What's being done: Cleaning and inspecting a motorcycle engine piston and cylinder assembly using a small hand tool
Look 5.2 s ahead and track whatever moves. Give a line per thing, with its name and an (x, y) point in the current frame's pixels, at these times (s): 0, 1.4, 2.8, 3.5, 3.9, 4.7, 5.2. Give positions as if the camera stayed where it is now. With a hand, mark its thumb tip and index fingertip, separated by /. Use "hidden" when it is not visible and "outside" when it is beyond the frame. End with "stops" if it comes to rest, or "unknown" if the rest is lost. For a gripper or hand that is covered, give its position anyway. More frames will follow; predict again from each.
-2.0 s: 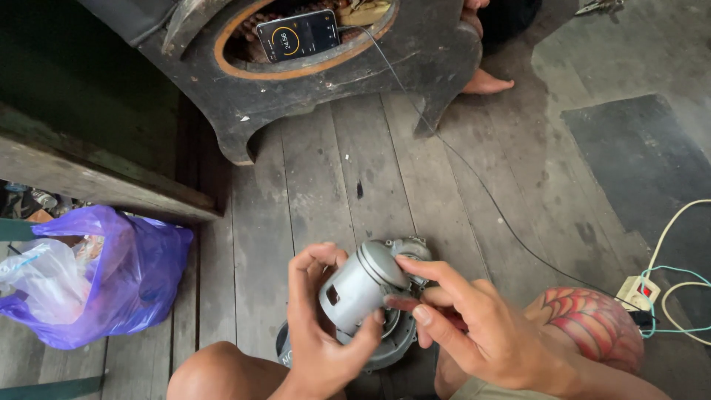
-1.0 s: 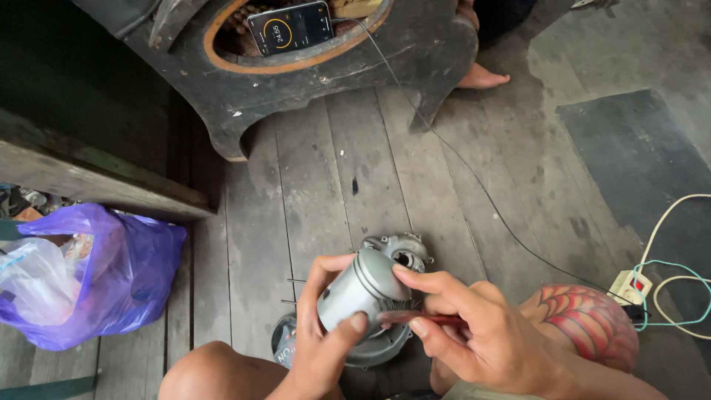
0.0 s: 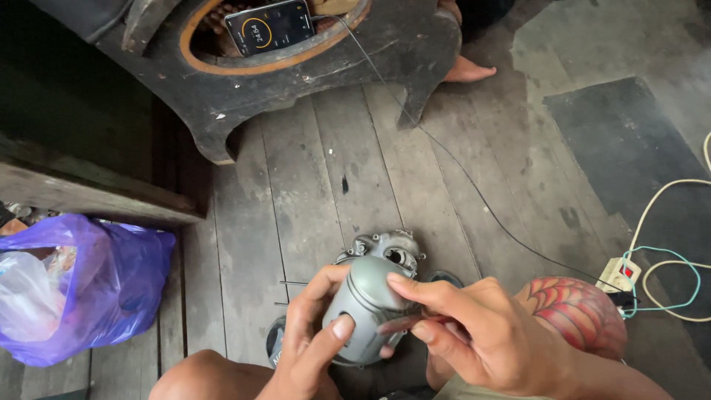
silver engine piston: (367, 307) (358, 292) (358, 290) (346, 284) (336, 288) (349, 295) (368, 300)
small red-handled wire brush: (420, 321) (375, 347) (416, 302) (415, 294) (407, 284) (423, 305) (418, 312)
left hand: (350, 319)/(377, 283) (333, 279)/(362, 280) (382, 308)/(340, 245) (374, 303)/(324, 238) (363, 308)/(321, 241) (374, 322)/(339, 252) (382, 322)/(357, 258)
right hand: (420, 329)/(395, 282) (384, 350)/(382, 336) (413, 308)/(387, 264) (405, 299)/(389, 261) (395, 287)/(382, 256) (408, 310)/(401, 257) (401, 314)/(395, 273)

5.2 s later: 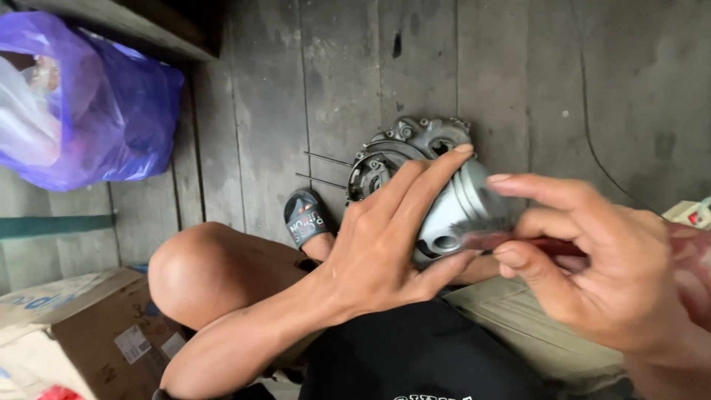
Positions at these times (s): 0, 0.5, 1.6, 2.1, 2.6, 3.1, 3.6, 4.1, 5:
silver engine piston: (461, 213) (442, 194) (457, 209) (445, 223) (434, 237) (441, 258) (445, 264) (423, 254) (431, 232)
small red-handled wire brush: (528, 243) (536, 231) (505, 243) (549, 209) (514, 237) (529, 221) (515, 280) (530, 267) (511, 260)
left hand: (472, 245)/(461, 150) (476, 235)/(439, 126) (476, 250)/(458, 153) (454, 252)/(452, 173) (459, 256)/(438, 185) (478, 254)/(462, 205) (489, 272)/(466, 209) (484, 269)/(458, 206) (470, 282)/(471, 222)
right hand: (499, 240)/(506, 183) (514, 241)/(514, 171) (487, 253)/(478, 193) (531, 214)/(548, 196) (505, 248)/(517, 226) (519, 231)/(525, 215) (500, 290)/(502, 272) (513, 273)/(482, 201) (499, 275)/(469, 210)

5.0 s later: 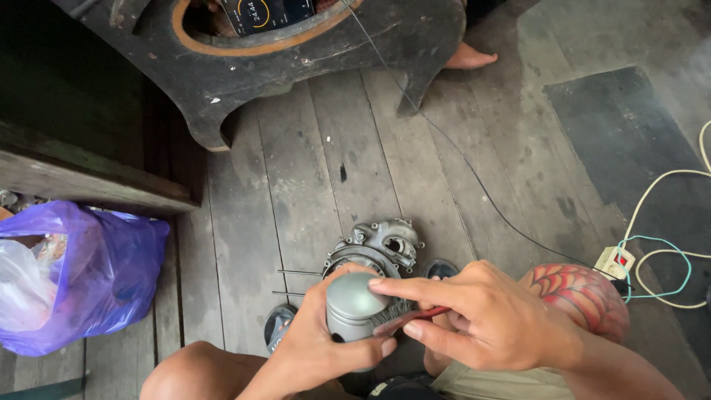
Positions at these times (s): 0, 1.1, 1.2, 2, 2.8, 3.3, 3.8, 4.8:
silver engine piston: (358, 309) (365, 302) (361, 305) (366, 296) (355, 298) (357, 296) (336, 281) (352, 281)
small red-handled wire brush: (413, 317) (413, 324) (416, 323) (410, 317) (405, 319) (409, 309) (417, 296) (420, 292)
left hand: (393, 342)/(383, 295) (399, 334)/(375, 281) (390, 343)/(377, 285) (396, 326)/(368, 271) (386, 326)/(361, 274) (388, 325)/(359, 264) (370, 308)/(341, 250) (370, 304)/(343, 245)
right hand: (411, 330)/(376, 286) (410, 337)/(379, 294) (411, 336)/(377, 291) (403, 331)/(375, 284) (398, 331)/(369, 281) (398, 319)/(369, 269) (407, 306)/(382, 258) (411, 297)/(385, 247)

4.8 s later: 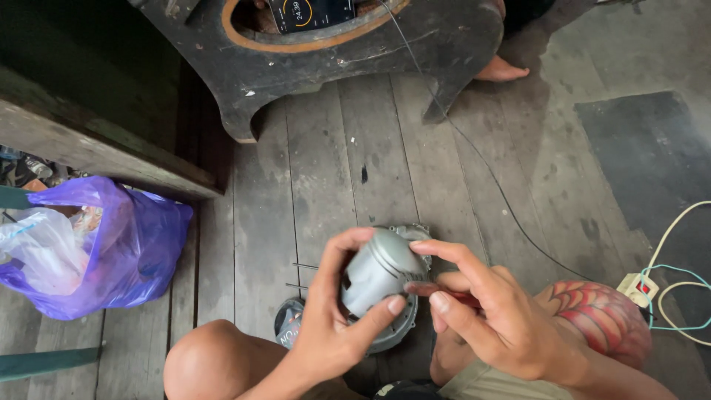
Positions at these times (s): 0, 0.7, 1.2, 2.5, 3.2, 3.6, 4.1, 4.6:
silver engine piston: (380, 274) (382, 277) (374, 272) (378, 278) (377, 281) (385, 289) (364, 285) (391, 282)
left hand: (397, 298)/(373, 239) (401, 298)/(385, 232) (386, 293)/(378, 229) (396, 300)/(374, 232) (395, 302)/(373, 236) (407, 311)/(380, 240) (379, 309)/(350, 235) (403, 307)/(379, 255)

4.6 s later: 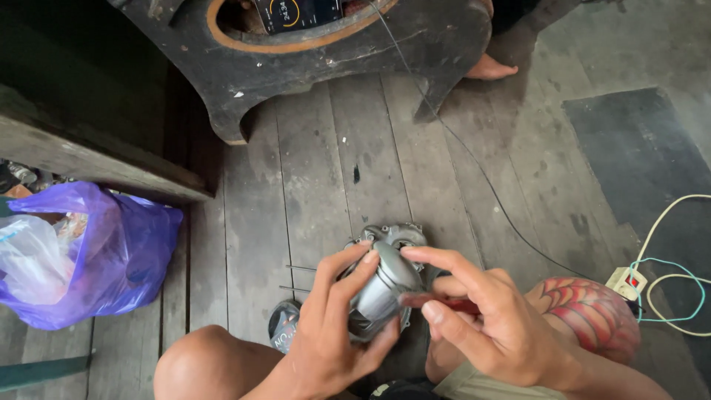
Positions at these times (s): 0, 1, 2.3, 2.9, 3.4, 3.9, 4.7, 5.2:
silver engine piston: (382, 283) (385, 292) (402, 317) (386, 297) (384, 296) (387, 285) (385, 299) (390, 302)
small red-handled wire brush: (442, 301) (460, 274) (478, 296) (449, 288) (450, 294) (435, 308) (452, 316) (450, 314)
left hand: (395, 308)/(370, 257) (382, 308)/(397, 254) (400, 355)/(408, 277) (394, 311)/(403, 257) (408, 312)/(392, 250) (400, 306)/(373, 243) (405, 329)/(389, 247) (408, 324)/(404, 260)
right hand: (428, 310)/(405, 255) (457, 281)/(455, 269) (464, 305)/(460, 287) (434, 296)/(432, 280) (430, 304)/(430, 281) (416, 314)/(398, 253) (430, 328)/(409, 268) (432, 326)/(434, 287)

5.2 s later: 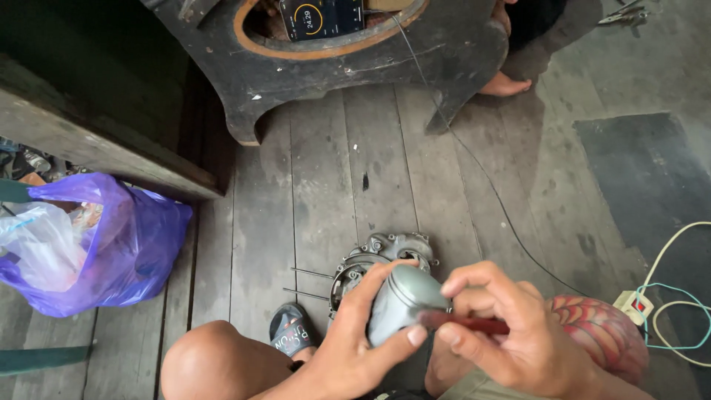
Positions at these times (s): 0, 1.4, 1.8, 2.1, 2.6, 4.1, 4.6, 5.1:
silver engine piston: (404, 306) (387, 297) (384, 298) (382, 298) (382, 298) (387, 287) (388, 285) (393, 286)
small red-handled wire brush: (462, 322) (435, 325) (431, 336) (432, 336) (449, 316) (438, 325) (452, 312) (468, 293)
left hand: (422, 328)/(419, 266) (376, 307)/(408, 259) (374, 309)/(406, 260) (370, 308)/(406, 261) (368, 307)/(406, 260) (378, 298)/(394, 260) (382, 295)/(390, 291) (387, 294)/(412, 273)
right hand: (444, 333)/(447, 294) (430, 336)/(425, 318) (417, 352)/(420, 330) (420, 352)/(421, 331) (434, 327)/(435, 307) (428, 331)/(432, 321) (439, 317)/(446, 307) (453, 292)/(457, 286)

